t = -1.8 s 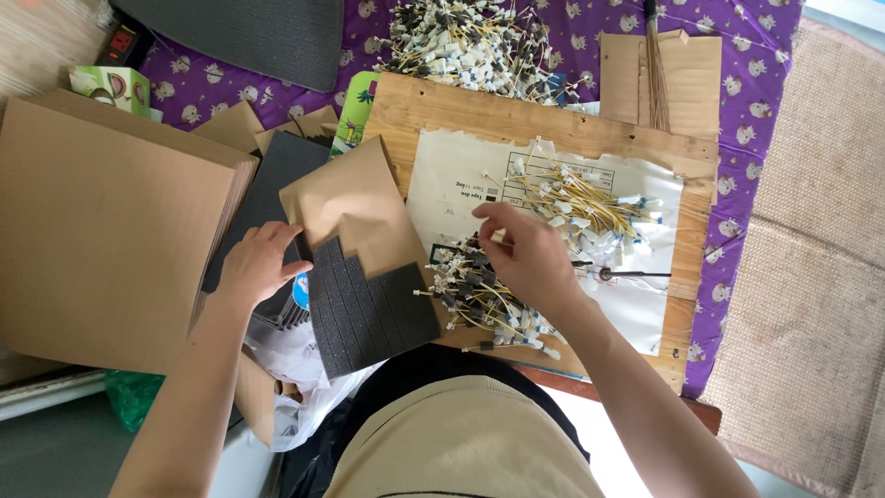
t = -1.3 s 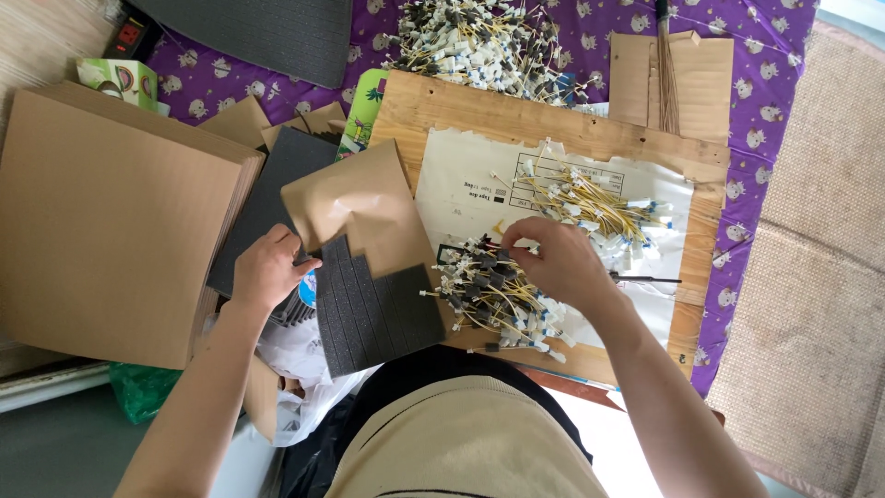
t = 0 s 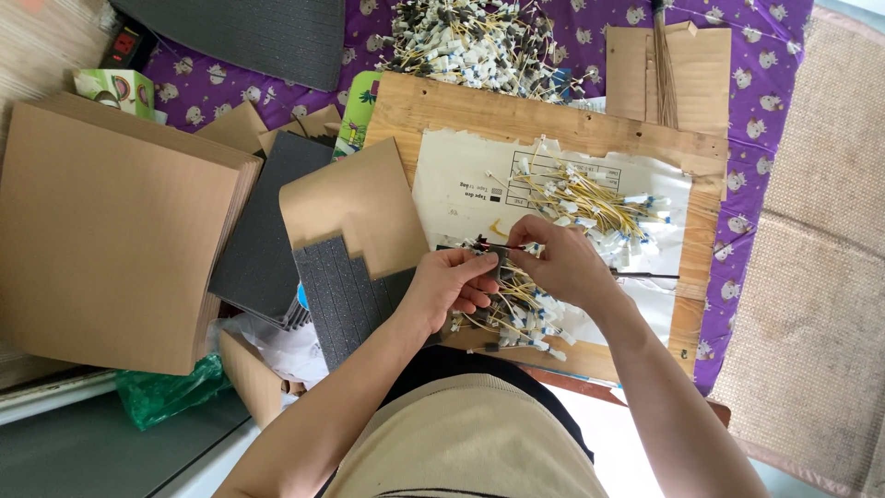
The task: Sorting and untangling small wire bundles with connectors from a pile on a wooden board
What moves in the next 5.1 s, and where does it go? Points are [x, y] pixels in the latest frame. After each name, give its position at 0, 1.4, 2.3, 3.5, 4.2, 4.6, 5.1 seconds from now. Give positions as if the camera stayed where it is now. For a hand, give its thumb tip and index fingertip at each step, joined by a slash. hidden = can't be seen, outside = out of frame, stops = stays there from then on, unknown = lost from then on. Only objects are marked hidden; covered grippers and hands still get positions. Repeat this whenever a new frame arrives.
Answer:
yellow wire with white connectors: [509, 246] [509, 253] [509, 268] [511, 256] hidden hidden hidden
yellow wire with white connectors: hidden hidden hidden hidden [571, 229] [550, 238] [511, 240]
left hand: [500, 257]/[488, 271] [495, 255]/[493, 221] [486, 258]/[483, 225] [498, 280]/[500, 272] [492, 281]/[490, 275] [515, 281]/[509, 243] [476, 234]/[480, 224]
right hand: [513, 255]/[512, 248] [519, 260]/[515, 261] [511, 279]/[507, 280] [544, 251]/[529, 243] [593, 208]/[588, 222] [604, 214]/[595, 218] [515, 242]/[510, 236]

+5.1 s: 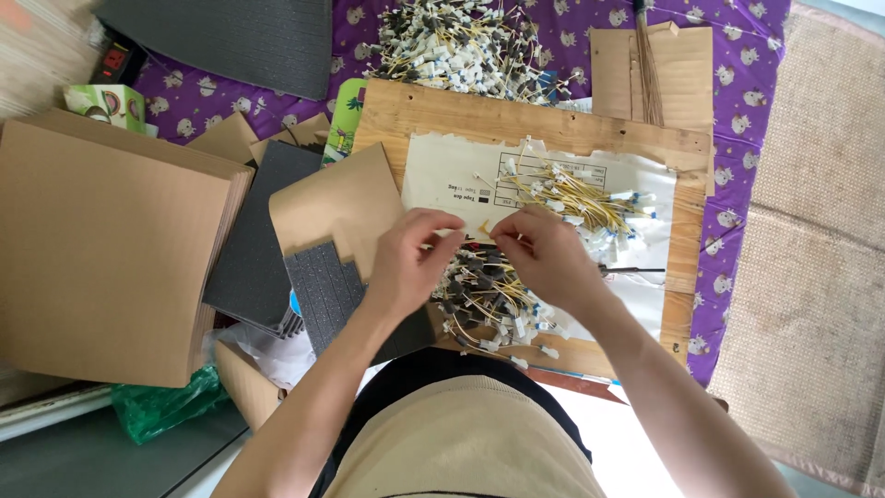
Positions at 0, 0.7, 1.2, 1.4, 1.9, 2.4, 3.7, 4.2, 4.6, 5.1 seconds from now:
yellow wire with white connectors: [495, 239] [499, 248] [497, 247] [494, 245] [497, 248] [498, 248] [496, 260] [493, 267] [495, 257] [499, 256]
small dark foam strip: [325, 256] [325, 256] [316, 262] [347, 244] [486, 264] [491, 258] [480, 261] [480, 268] [484, 256] [484, 255]
left hand: [460, 234]/[464, 224] [329, 272]/[327, 234] [332, 274]/[308, 260] [361, 255]/[344, 255] [481, 267]/[475, 262] [488, 251]/[476, 259] [488, 276]/[476, 230] [479, 287]/[467, 210] [478, 281]/[483, 252] [472, 276]/[481, 270]
right hand: [499, 241]/[495, 235] [499, 251]/[496, 248] [501, 254]/[497, 248] [500, 258]/[492, 250] [504, 257]/[495, 251] [504, 256]/[496, 250] [502, 266]/[498, 263] [501, 273]/[498, 276] [551, 215]/[548, 215] [557, 229]/[563, 229]

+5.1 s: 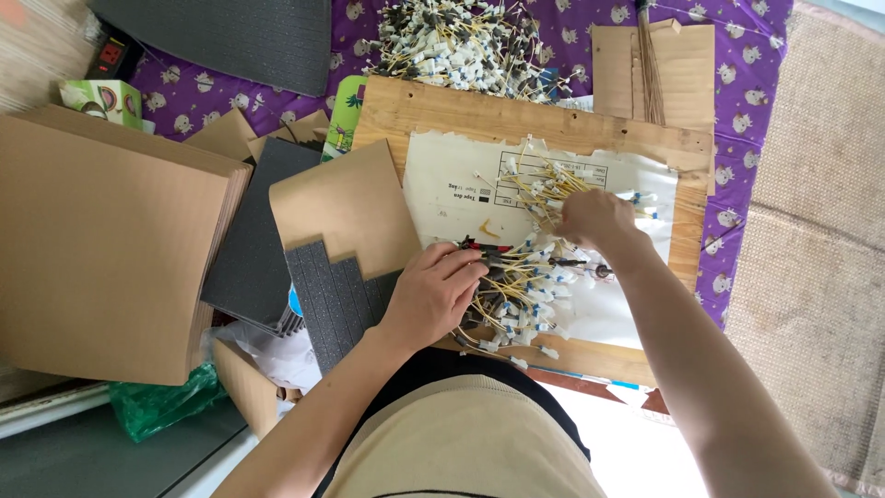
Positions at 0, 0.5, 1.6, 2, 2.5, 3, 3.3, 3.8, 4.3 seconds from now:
yellow wire with white connectors: hidden hidden [611, 201] [620, 191] [539, 218] [502, 240] [506, 246] stops
small dark foam strip: hidden [316, 256] [316, 256] [316, 256] [316, 256] [316, 256] [316, 256] [305, 261] [490, 263]
left hand: [477, 277]/[486, 271] [476, 279]/[484, 274] [476, 283]/[480, 273] [476, 283]/[480, 274] [379, 238]/[389, 237] [321, 257]/[327, 241] [325, 275]/[329, 241] [330, 274]/[297, 262] [495, 275]/[484, 279]
right hand: [561, 229]/[567, 230] [570, 244]/[584, 245] [623, 210]/[618, 218] [640, 190]/[626, 187] [522, 234]/[512, 223] [495, 250]/[494, 238] [510, 242]/[513, 241] [509, 236]/[507, 247] [507, 248]/[508, 244]

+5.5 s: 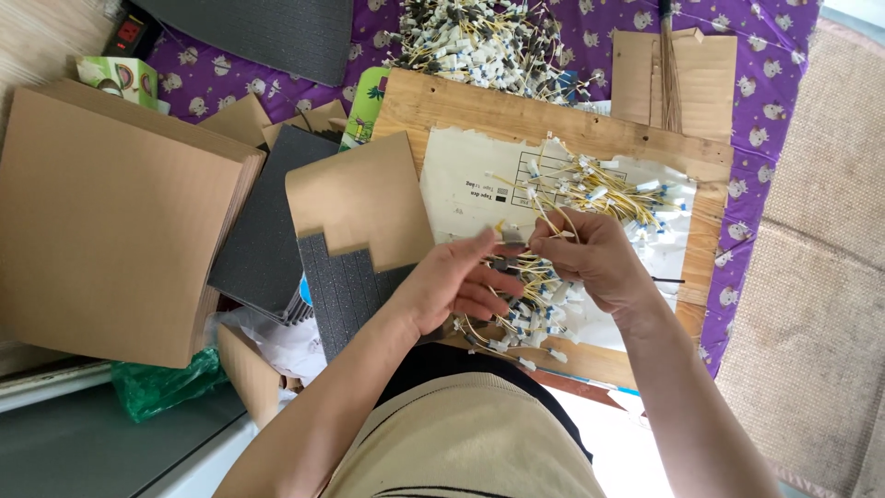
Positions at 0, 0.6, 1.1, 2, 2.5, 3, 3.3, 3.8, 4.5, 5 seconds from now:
yellow wire with white connectors: [526, 248] [516, 248] [516, 249] [512, 266] hidden hidden hidden hidden hidden hidden
yellow wire with white connectors: [550, 221] [540, 228] [533, 227] [529, 240] [519, 242] stops
yellow wire with white connectors: [564, 216] [557, 222] [552, 227] [544, 224] [511, 230] [518, 230] [522, 229] [526, 225] stops
small dark foam strip: [509, 249] [503, 247] [502, 248] [499, 265] hidden hidden hidden hidden hidden hidden
small dark foam strip: [317, 246] [317, 246] [317, 246] [317, 246] [317, 246] [317, 246] [307, 266] [463, 271] [507, 263] [505, 261]
left hand: [493, 229]/[507, 248] [509, 260]/[494, 224] [507, 273]/[497, 209] [497, 275]/[502, 260] [371, 243]/[375, 229] [327, 263]/[323, 242] [323, 268]/[301, 263] [463, 271]/[455, 251] [509, 251]/[498, 263] [507, 253]/[501, 262]
right hand: [531, 248]/[531, 242] [521, 249]/[521, 242] [519, 253]/[519, 251] [535, 226]/[513, 227] [508, 246]/[506, 243] [517, 252]/[522, 249] [516, 251]/[521, 246] [515, 261]/[521, 252] [517, 260]/[520, 251] [523, 264]/[522, 256]

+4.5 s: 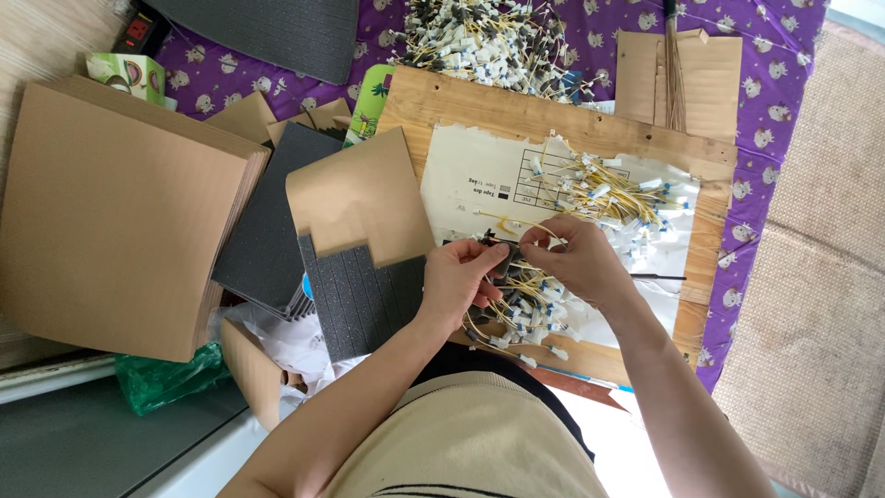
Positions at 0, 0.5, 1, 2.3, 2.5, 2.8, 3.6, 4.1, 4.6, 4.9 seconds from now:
yellow wire with white connectors: [520, 245] [520, 243] [520, 252] [518, 263] [515, 266] [513, 263] [512, 272] [514, 272] [511, 267] hidden
yellow wire with white connectors: [527, 223] [528, 219] [529, 223] [534, 238] [531, 238] [525, 237] [515, 247] [521, 234] [567, 217] [544, 243]
small dark foam strip: [506, 255] [504, 251] [509, 252] [507, 264] [503, 265] [500, 261] [498, 270] [498, 270] hidden hidden
left hand: [510, 246]/[499, 259] [508, 248]/[502, 257] [513, 261]/[513, 248] [506, 268]/[510, 238] [512, 283]/[514, 243] [496, 267]/[498, 238] [506, 283]/[503, 241] [489, 297]/[492, 247] [488, 277]/[495, 274] [448, 259]/[454, 252]
right hand: [518, 255]/[521, 246] [523, 259]/[522, 251] [528, 253]/[526, 246] [519, 273]/[518, 265] [520, 273]/[517, 264] [517, 275]/[518, 265] [513, 271]/[509, 272] [525, 244]/[511, 264] [562, 233]/[546, 220] [536, 249]/[526, 228]

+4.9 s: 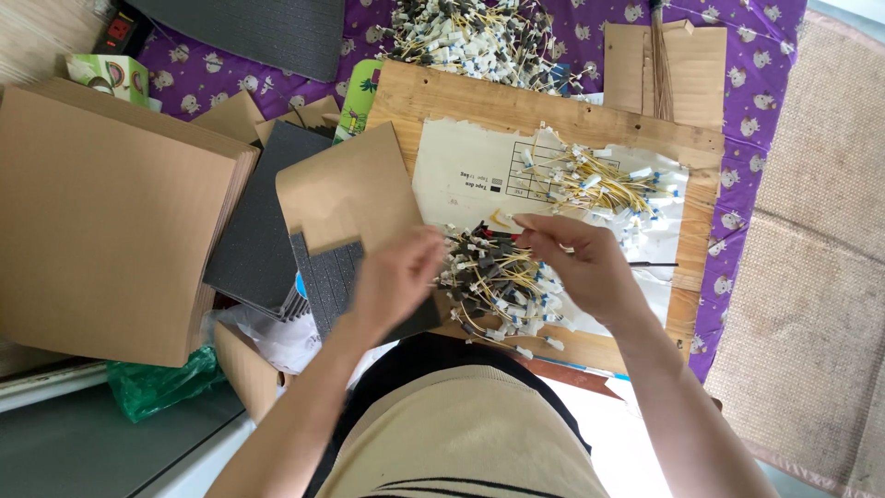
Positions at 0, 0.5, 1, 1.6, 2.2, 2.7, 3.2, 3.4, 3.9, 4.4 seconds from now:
yellow wire with white connectors: [536, 234] [508, 236] [516, 238] [513, 236] [511, 236] [513, 246] [512, 246] [507, 246] [509, 258] [514, 244]
small dark foam strip: [354, 253] [354, 253] [346, 268] [496, 244] [499, 243] [494, 230] [496, 244] [491, 245] [492, 258] [503, 229]
left hand: [442, 253]/[447, 246] [352, 278]/[362, 246] [357, 278]/[342, 257] [500, 251]/[488, 255] [499, 238]/[484, 260] [462, 203]/[502, 220] [502, 252]/[487, 200] [457, 210]/[480, 193] [505, 274]/[502, 186] [488, 261]/[502, 242]
right hand: [529, 241]/[519, 219] [504, 236]/[497, 231] [517, 243]/[507, 232] [518, 245]/[506, 236] [518, 248]/[506, 234] [517, 253]/[517, 253] [523, 256]/[517, 253] [517, 254]/[510, 250] [517, 262]/[511, 265] [581, 179]/[577, 173]

